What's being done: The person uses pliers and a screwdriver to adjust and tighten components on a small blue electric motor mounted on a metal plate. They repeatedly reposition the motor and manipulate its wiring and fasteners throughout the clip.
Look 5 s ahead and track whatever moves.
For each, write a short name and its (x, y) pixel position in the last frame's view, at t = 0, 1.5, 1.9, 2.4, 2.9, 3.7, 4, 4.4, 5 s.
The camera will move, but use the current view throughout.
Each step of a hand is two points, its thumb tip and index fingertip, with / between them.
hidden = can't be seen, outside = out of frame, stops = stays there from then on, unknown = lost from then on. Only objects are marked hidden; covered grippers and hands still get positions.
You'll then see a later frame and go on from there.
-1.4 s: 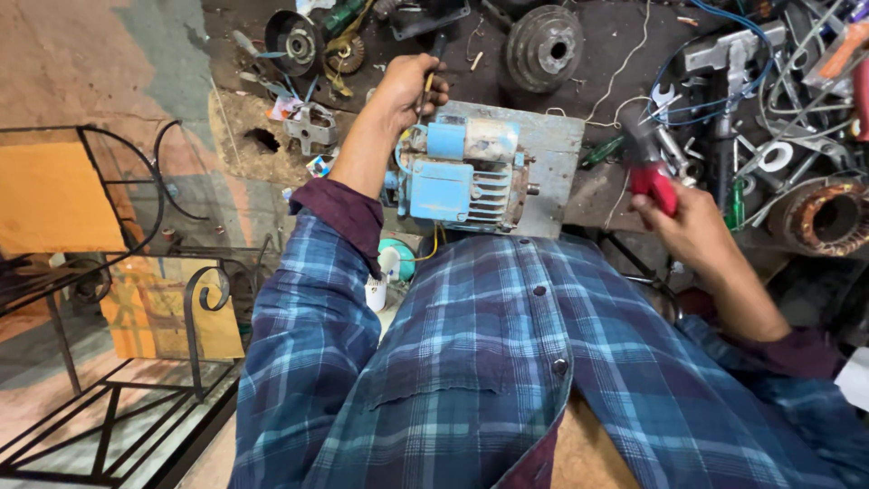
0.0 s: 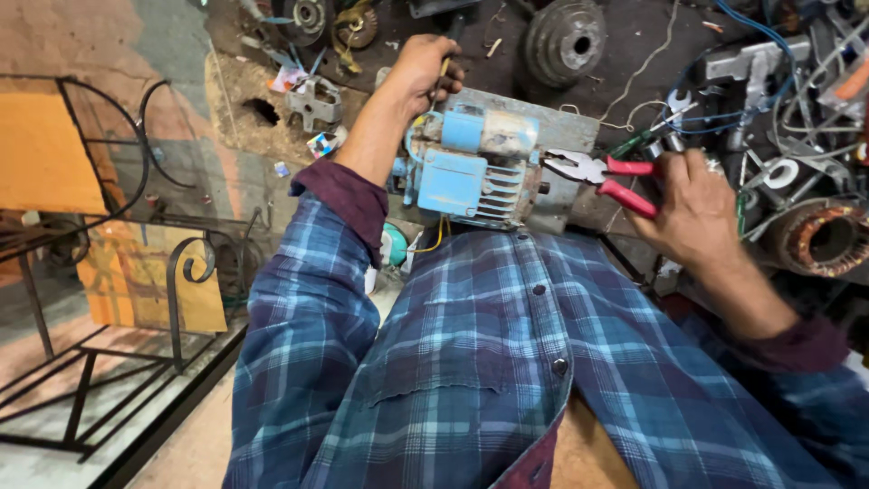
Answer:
red-handled pliers: (607, 175) (601, 192) (595, 201) (607, 188) (614, 181) (602, 220) (604, 193) (614, 196) (603, 197)
black-handled screwdriver: (445, 62) (444, 32) (450, 69) (454, 69) (443, 71) (458, 60) (432, 31) (346, 78) (356, 175)
left hand: (452, 46)/(457, 51) (457, 20)/(447, 30) (458, 60)/(444, 74) (459, 64)/(442, 75) (450, 59)/(435, 72) (463, 53)/(445, 62) (442, 14)/(438, 36) (321, 34)/(341, 57) (361, 165)/(371, 180)
right hand: (625, 210)/(659, 164) (611, 225)/(616, 194) (599, 231)/(612, 215) (611, 226)/(644, 175) (636, 215)/(662, 175) (616, 238)/(649, 264) (614, 228)/(616, 212) (613, 225)/(618, 205) (605, 229)/(611, 214)

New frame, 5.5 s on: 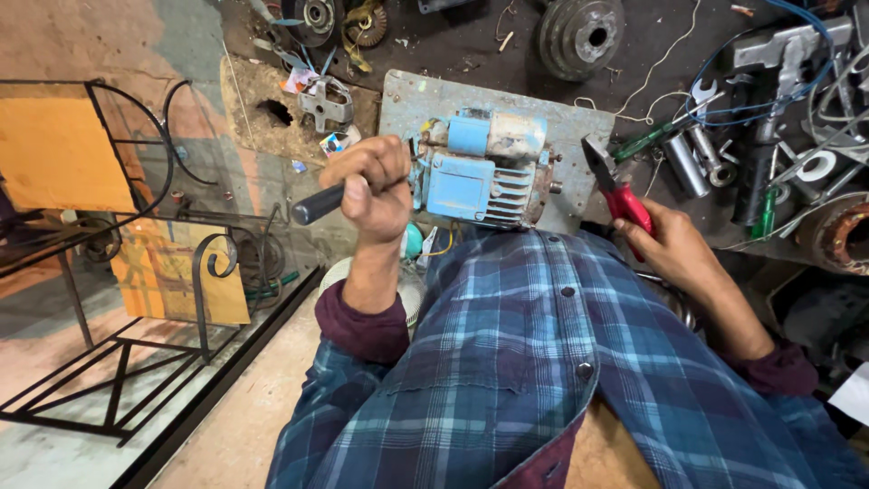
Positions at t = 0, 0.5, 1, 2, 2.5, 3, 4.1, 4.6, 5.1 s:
red-handled pliers: (615, 194) (614, 195) (605, 198) (613, 195) (612, 195) (614, 196) (613, 183) (634, 193) (630, 166)
black-handled screwdriver: (353, 189) (381, 195) (413, 184) (439, 76) (447, 47) (445, 51) hidden (419, 59) (348, 62)
left hand: (351, 181)/(369, 189) (382, 194)/(392, 199) (416, 209)/(422, 184) unknown
right hand: (618, 224)/(625, 216) (617, 223)/(622, 213) (614, 228)/(619, 218) (616, 224)/(623, 213) (615, 222)/(619, 208) (616, 225)/(621, 210) (624, 216)/(621, 177) (647, 235)/(651, 190) (652, 206)/(649, 168)

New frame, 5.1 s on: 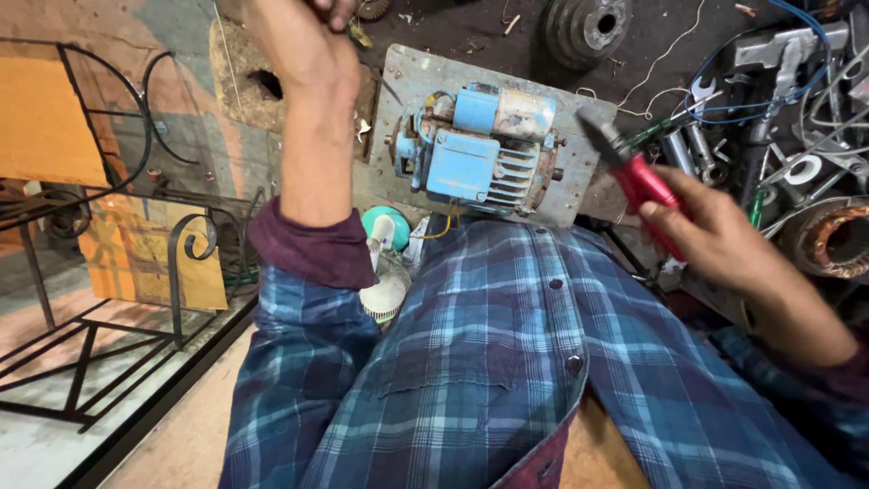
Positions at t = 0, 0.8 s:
black-handled screwdriver: (353, 45) (337, 58)
left hand: outside outside/(291, 12)
right hand: (651, 209)/(648, 172) (633, 229)/(648, 171)

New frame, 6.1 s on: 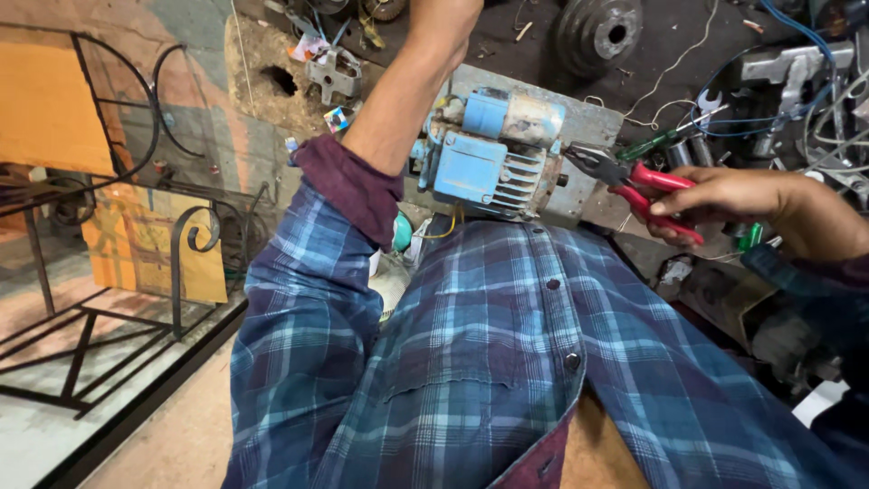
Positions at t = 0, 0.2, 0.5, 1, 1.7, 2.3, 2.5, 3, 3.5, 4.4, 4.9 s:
red-handled pliers: (630, 183) (634, 184) (637, 179) (642, 172) (631, 180) (658, 170) (649, 179) (623, 184) (640, 182) (639, 193) (663, 201)
black-handled screwdriver: hidden hidden (338, 96) (320, 109) (313, 114) (408, 121) (405, 117) (415, 99) (455, 53) (460, 176) (546, 205)
small blue electric motor: (489, 155) (489, 155) (489, 155) (489, 155) (489, 155) (489, 155) (489, 155) (489, 155) (489, 155) (489, 155) (517, 150)
right hand: (649, 209)/(658, 226) (642, 215)/(638, 227) (637, 218)/(619, 222) (662, 208)/(663, 144) (640, 207)/(646, 157) (676, 197)/(704, 199) (662, 203)/(682, 209) (632, 208)/(633, 216) (649, 208)/(643, 218) (656, 213)/(646, 229) (679, 219)/(672, 232)

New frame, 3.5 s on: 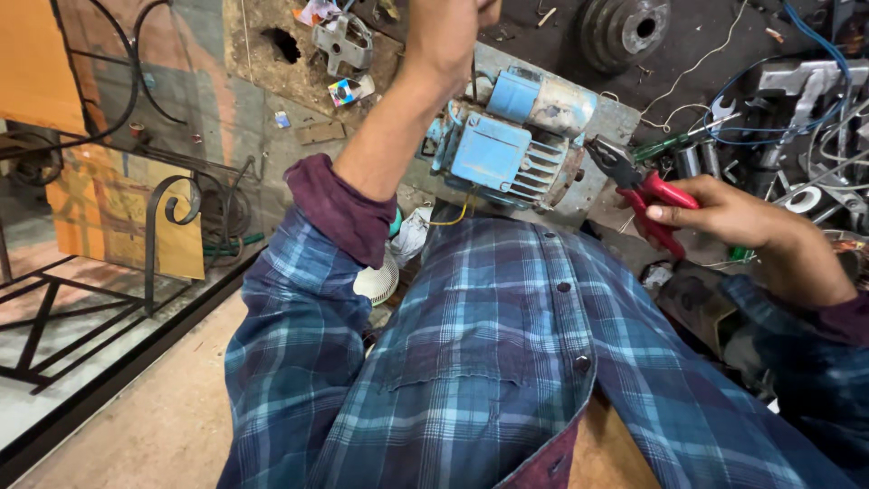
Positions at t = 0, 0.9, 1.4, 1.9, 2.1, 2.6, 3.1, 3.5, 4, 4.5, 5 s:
red-handled pliers: (642, 189) (640, 200) (663, 210) (663, 205) (664, 203) (643, 201) (639, 196) (639, 193) (640, 191) (631, 207) (632, 203)
black-handled screwdriver: (474, 41) (478, 167) (558, 204) (432, 23) (486, 22) (483, 44) (487, 43) (480, 36) (489, 44) (488, 23) (502, 21)
small blue electric motor: (509, 141) (509, 141) (530, 147) (528, 148) (526, 157) (516, 148) stops
left hand: outside/(474, 8) (479, 229)/(476, 175) (597, 237)/(564, 203) outside/(433, 52) outside outside outside outside outside/(513, 5) outside/(501, 23) outside
right hand: (650, 216)/(641, 226) (656, 221)/(643, 236) (677, 229)/(668, 242) (677, 225)/(666, 237) (672, 225)/(662, 235) (658, 224)/(643, 233) (655, 217)/(640, 229) (653, 216)/(638, 225) (653, 215)/(637, 225) (640, 230)/(616, 225) (637, 229)/(616, 228)

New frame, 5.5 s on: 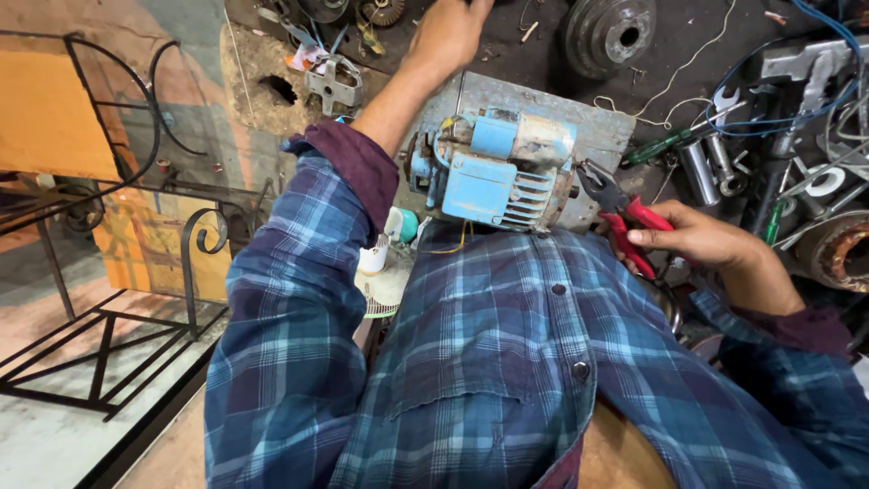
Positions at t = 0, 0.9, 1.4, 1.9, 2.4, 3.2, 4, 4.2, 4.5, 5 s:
red-handled pliers: (623, 212) (614, 213) (620, 201) (624, 219) (635, 206) (629, 178) (625, 178) (628, 182) (629, 177) hidden
black-handled screwdriver: (466, 38) (478, 42) (472, 37) (469, 42) (466, 46) (481, 52) hidden hidden hidden hidden
left hand: outside/(477, 11) (487, 38)/(466, 49) (483, 34)/(459, 58) (478, 50)/(465, 49) (463, 52)/(440, 55) (498, 54)/(463, 53) (498, 51)/(490, 41) (496, 46)/(493, 42) (497, 43)/(488, 36) (468, 47)/(454, 28)
right hand: (633, 239)/(619, 243) (620, 240)/(625, 242) (623, 236)/(634, 200) (622, 252)/(638, 219) (627, 237)/(654, 207) (627, 205)/(655, 176) (606, 206)/(643, 170) (613, 208)/(646, 172) (624, 207)/(660, 181) (621, 137)/(640, 138)

